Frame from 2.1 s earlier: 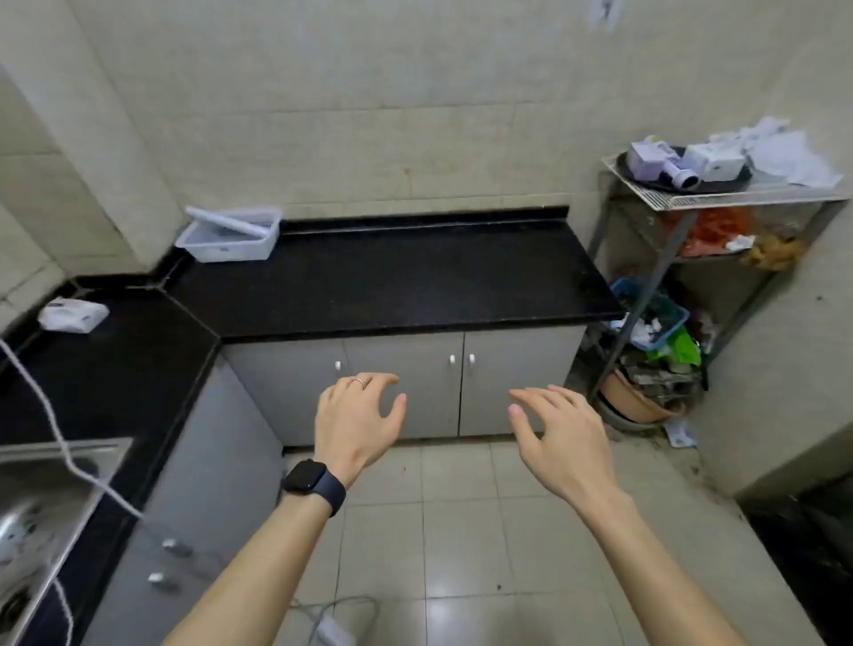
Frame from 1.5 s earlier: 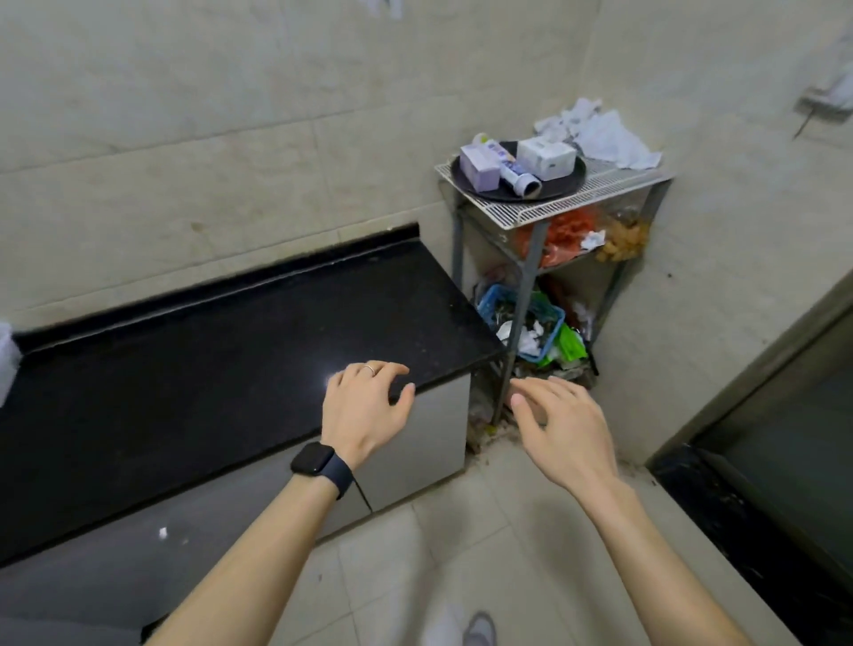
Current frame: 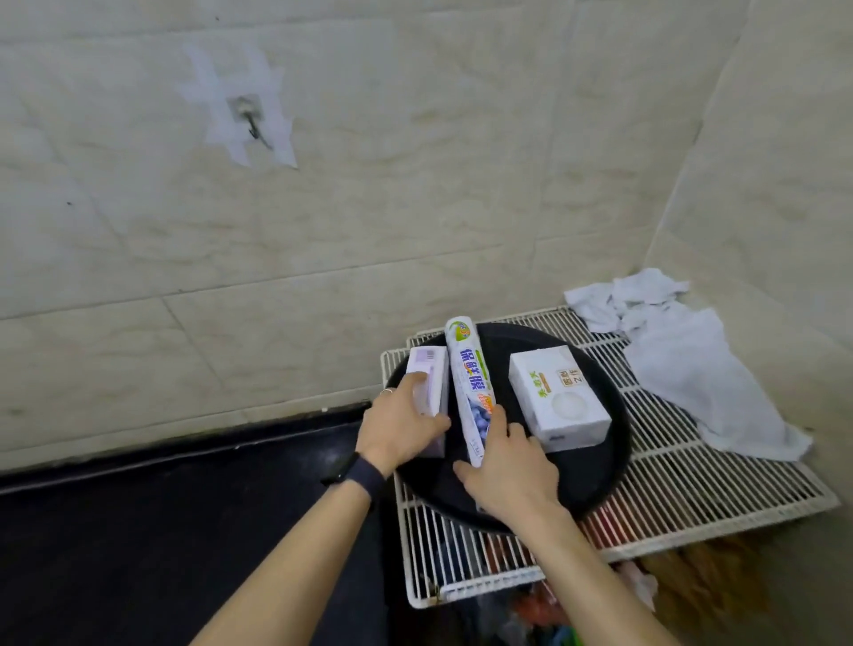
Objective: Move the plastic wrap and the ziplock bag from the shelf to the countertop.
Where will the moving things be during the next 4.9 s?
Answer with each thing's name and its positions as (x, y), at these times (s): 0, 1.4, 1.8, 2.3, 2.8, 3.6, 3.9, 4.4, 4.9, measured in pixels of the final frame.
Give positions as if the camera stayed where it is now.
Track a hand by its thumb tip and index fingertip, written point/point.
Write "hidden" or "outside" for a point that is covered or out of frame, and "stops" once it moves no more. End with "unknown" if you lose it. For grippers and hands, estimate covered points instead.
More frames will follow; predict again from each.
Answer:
plastic wrap roll: (473, 400) outside outside outside (117, 593) stops
printed plastic wrap sleeve: (472, 390) (136, 643) outside outside (132, 589) stops
purple ziplock bag box: (426, 393) outside outside outside (73, 645) stops
white rectangular tissue pack: (558, 397) (558, 397) (558, 397) (558, 397) (558, 397) (551, 391) (552, 391) (334, 445) (190, 616)
left hand: (446, 417)/(423, 376) outside outside outside/(62, 644) (219, 533)/(224, 488) (462, 459)/(456, 411) (460, 459)/(455, 413) (238, 517)/(234, 476) outside
right hand: (455, 459)/(500, 403) outside outside outside (260, 560)/(281, 520) (524, 436)/(574, 385) (528, 433)/(576, 383) (321, 506)/(373, 425) outside/(213, 588)

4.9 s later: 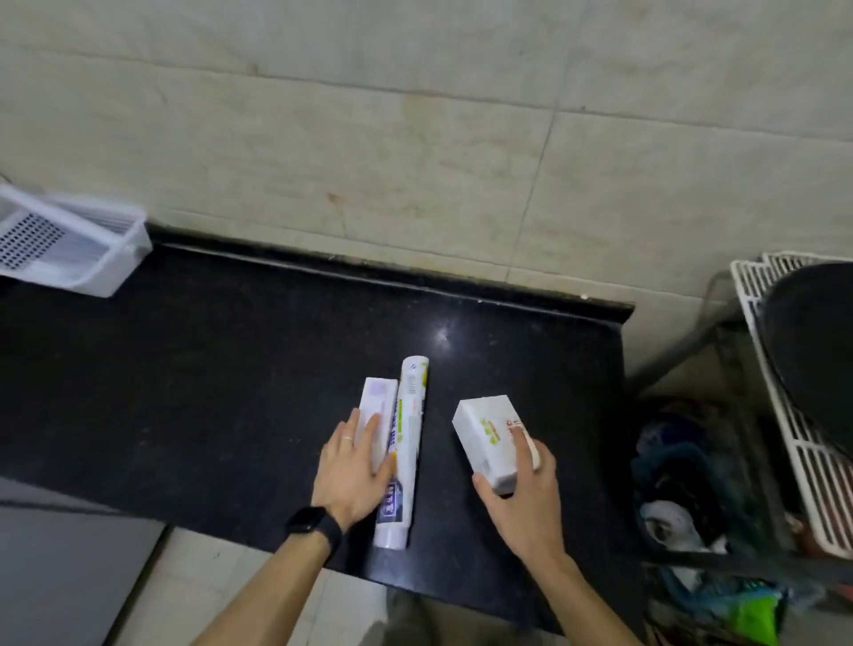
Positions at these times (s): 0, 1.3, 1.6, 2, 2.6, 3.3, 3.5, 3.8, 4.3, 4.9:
plastic wrap roll: (404, 450) (405, 446) (390, 452) (211, 459) outside outside outside outside outside outside
printed plastic wrap sleeve: (405, 440) (406, 432) (387, 434) (195, 443) outside outside outside outside outside outside
purple ziplock bag box: (376, 420) (289, 463) (275, 475) (70, 487) outside outside outside outside outside outside
left hand: (391, 453)/(371, 414) (307, 497)/(271, 457) (289, 505)/(252, 469) (93, 519)/(19, 492) outside outside outside outside outside outside
right hand: (476, 479)/(518, 425) (376, 482)/(425, 446) (371, 471)/(392, 454) (201, 497)/(206, 460) outside outside outside outside outside outside

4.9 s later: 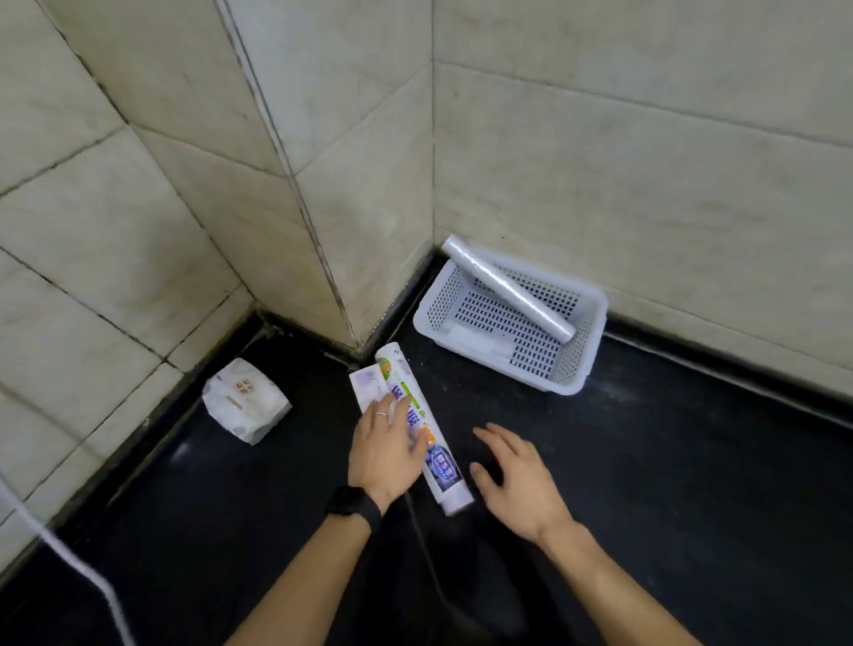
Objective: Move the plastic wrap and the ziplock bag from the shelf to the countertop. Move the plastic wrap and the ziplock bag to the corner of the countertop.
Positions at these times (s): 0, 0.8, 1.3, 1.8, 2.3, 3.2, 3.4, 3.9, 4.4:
white rectangular tissue pack: outside outside outside outside outside outside outside (433, 641) (313, 481)
left hand: (423, 427)/(405, 392) outside outside outside outside outside outside outside (265, 553)/(241, 520)
right hand: (473, 465)/(477, 427) outside outside outside outside outside outside outside/(465, 609) (321, 519)/(332, 456)

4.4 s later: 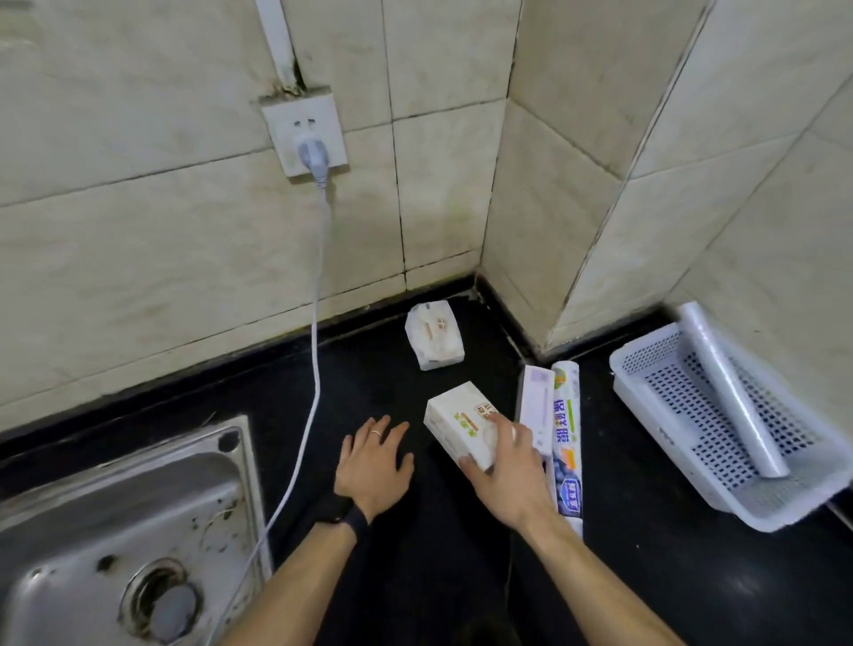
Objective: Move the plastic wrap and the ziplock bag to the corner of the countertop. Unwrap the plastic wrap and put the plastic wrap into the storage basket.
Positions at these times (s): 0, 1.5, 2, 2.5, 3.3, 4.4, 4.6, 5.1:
plastic wrap roll: (568, 446) (568, 443) (590, 475) (664, 517) (693, 515) (655, 471) (638, 480) (752, 632)
printed plastic wrap sleeve: (566, 440) (563, 441) (579, 466) (633, 499) (654, 516) outside outside outside
white rectangular tissue pack: (468, 425) (460, 394) stops
left hand: (410, 449)/(403, 415) (537, 460)/(540, 420) (560, 443)/(553, 421) (678, 456)/(661, 456) (735, 493)/(715, 474) (635, 363)/(611, 372) (617, 388)/(596, 394) (703, 476)/(675, 478)
right hand: (463, 456)/(493, 417) (552, 504)/(603, 500) (580, 531)/(580, 533) (745, 632)/(712, 614) (715, 580)/(710, 551) outside outside outside

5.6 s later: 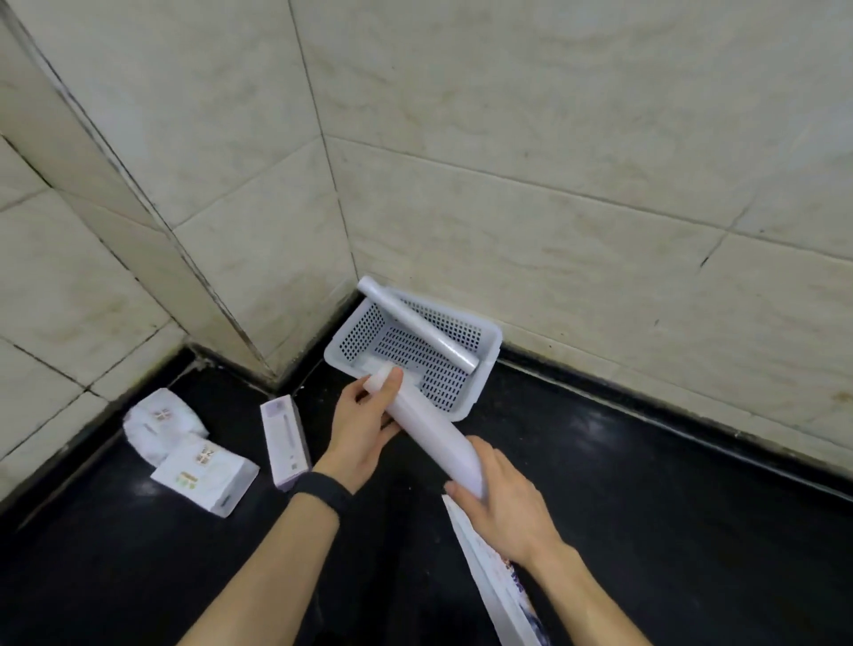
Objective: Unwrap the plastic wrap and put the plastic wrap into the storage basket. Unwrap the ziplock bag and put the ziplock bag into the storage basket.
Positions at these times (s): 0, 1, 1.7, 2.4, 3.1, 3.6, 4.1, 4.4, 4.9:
plastic wrap roll: (426, 426) (402, 335) (403, 324) (411, 331) stops
purple ziplock bag box: (284, 441) (284, 441) (284, 441) (309, 454) (439, 482) (431, 511) (438, 526) (433, 523) (442, 518)
left hand: (398, 375)/(391, 374) (351, 360)/(332, 333) (347, 361)/(334, 333) (320, 460)/(271, 426) (433, 518)/(434, 450) (456, 566)/(458, 497) (458, 567)/(455, 504) (450, 561)/(450, 503) (444, 563)/(431, 499)
right hand: (449, 483)/(461, 440) (405, 357)/(417, 332) (415, 360)/(431, 330) (389, 438)/(399, 386) (444, 496)/(464, 475) (467, 526)/(475, 519) (470, 552)/(482, 513) (467, 547)/(480, 528) (506, 524)/(502, 513)

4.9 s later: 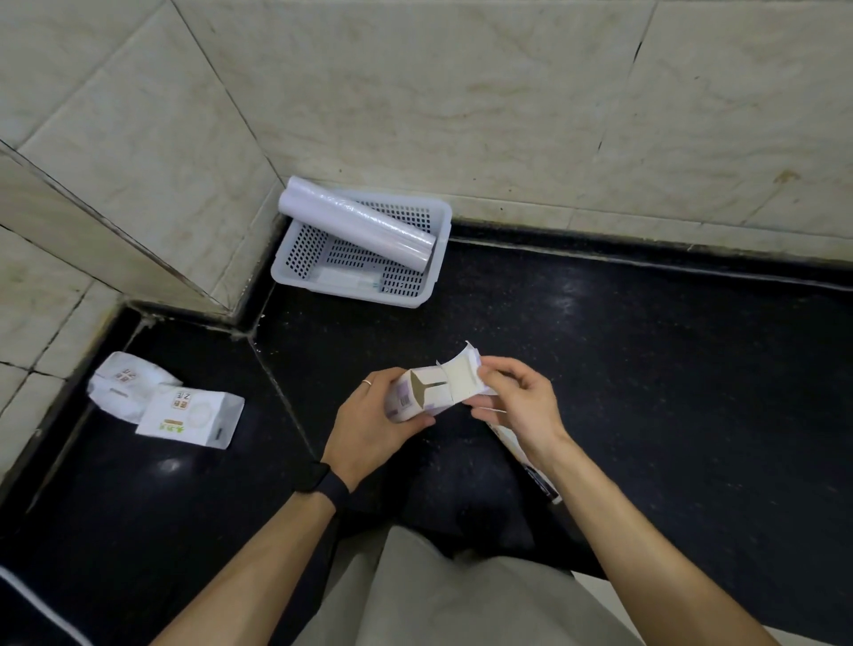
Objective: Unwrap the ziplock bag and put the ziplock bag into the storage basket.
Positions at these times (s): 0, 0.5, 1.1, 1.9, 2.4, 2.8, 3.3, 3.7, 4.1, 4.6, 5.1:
purple ziplock bag box: (426, 390) (443, 350) (465, 285) (470, 262) (484, 255) (505, 180) (516, 151) (510, 160) (501, 166) (470, 150) (408, 176)
bundle of translucent ziplock bags: hidden hidden hidden (494, 260) (505, 258) (549, 187) (570, 164) (556, 170) (549, 175) (558, 177) (503, 206)
left hand: (431, 421)/(407, 371) (463, 375)/(433, 325) (483, 314)/(462, 246) (484, 296)/(463, 218) (497, 289)/(476, 217) (525, 224)/(516, 156) (537, 208)/(541, 137) (534, 212)/(535, 141) (525, 215)/(527, 142) (501, 201)/(504, 136) (452, 229)/(448, 168)
right hand: (481, 372)/(476, 365) (485, 347)/(478, 340) (494, 309)/(497, 268) (506, 300)/(511, 279) (519, 288)/(532, 246) (548, 202)/(561, 207) (561, 178)/(581, 178) (542, 185)/(553, 185) (546, 187)/(553, 196) (554, 185)/(608, 141) (534, 210)/(543, 207)

